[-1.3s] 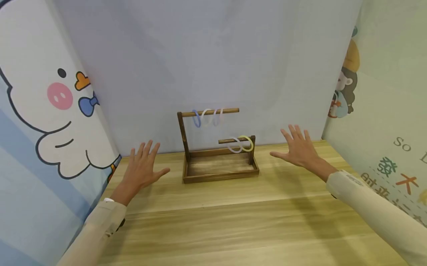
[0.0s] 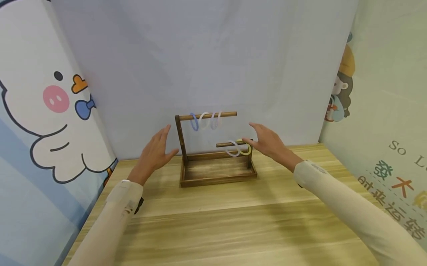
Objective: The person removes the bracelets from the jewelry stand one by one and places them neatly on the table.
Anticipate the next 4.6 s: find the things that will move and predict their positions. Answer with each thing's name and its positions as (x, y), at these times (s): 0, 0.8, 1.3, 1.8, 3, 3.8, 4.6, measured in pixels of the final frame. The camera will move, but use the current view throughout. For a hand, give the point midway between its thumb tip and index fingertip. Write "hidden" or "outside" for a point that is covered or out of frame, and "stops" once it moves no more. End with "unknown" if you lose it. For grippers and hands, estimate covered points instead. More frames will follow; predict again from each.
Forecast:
pale pink bracelet: (219, 119) (219, 119) (219, 119) (219, 119) (220, 120) (222, 120) (236, 120)
left hand: (174, 138) (179, 128) (179, 125) stops
right hand: (242, 132) (227, 130) (220, 127) (216, 125) (215, 125) (220, 123) (236, 119)

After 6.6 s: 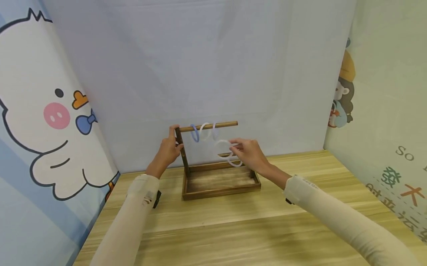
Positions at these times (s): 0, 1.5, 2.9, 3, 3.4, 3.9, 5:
pale pink bracelet: (223, 149) (195, 199) (192, 208) stops
right hand: (226, 145) (198, 189) (198, 198) (198, 199) (199, 199) (200, 196) (205, 160)

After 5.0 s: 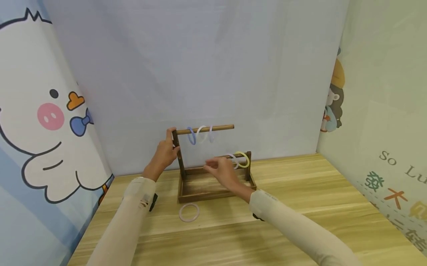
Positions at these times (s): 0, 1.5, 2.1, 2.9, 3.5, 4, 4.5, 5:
lavender bracelet: (211, 134) (211, 135) (211, 135) (219, 134) (227, 133) (231, 133) (236, 132) (237, 136)
right hand: (202, 162) (207, 138) (207, 136) (218, 134) (226, 133) (232, 131) (236, 131) (239, 135)

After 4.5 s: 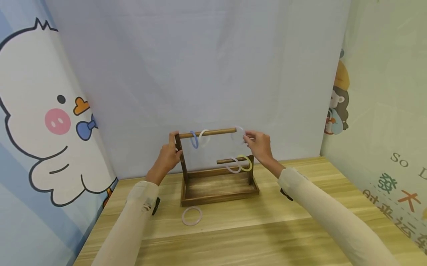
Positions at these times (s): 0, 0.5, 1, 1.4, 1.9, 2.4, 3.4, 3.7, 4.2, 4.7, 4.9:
lavender bracelet: (238, 135) (240, 139) (235, 143) (230, 147) (224, 153) (218, 161) (211, 183) (211, 189) (210, 200) (210, 207) (211, 207)
right hand: (239, 134) (241, 138) (237, 143) (233, 145) (226, 150) (221, 157) (215, 176) (214, 181) (213, 191) (214, 197) (215, 198)

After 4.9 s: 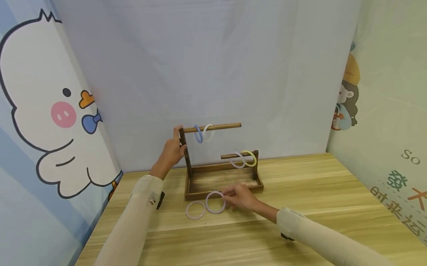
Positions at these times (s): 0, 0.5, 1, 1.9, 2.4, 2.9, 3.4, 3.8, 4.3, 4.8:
right hand: (219, 193) (219, 197) (220, 198) (221, 194) (217, 183) (215, 169) (212, 158) (209, 151) (208, 145) (205, 140)

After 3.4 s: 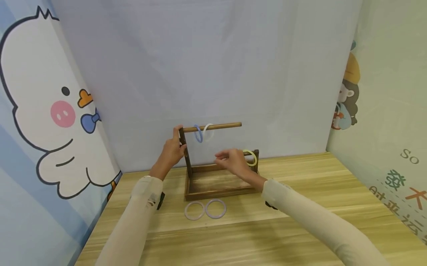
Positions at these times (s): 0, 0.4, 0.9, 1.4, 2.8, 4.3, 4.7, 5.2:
white bracelet: (208, 132) (208, 132) (208, 132) (208, 132) (211, 133) (229, 131) (233, 131) (239, 131)
right hand: (212, 157) (210, 151) (208, 144) (205, 140) (207, 138) (229, 134) (233, 133) (239, 132)

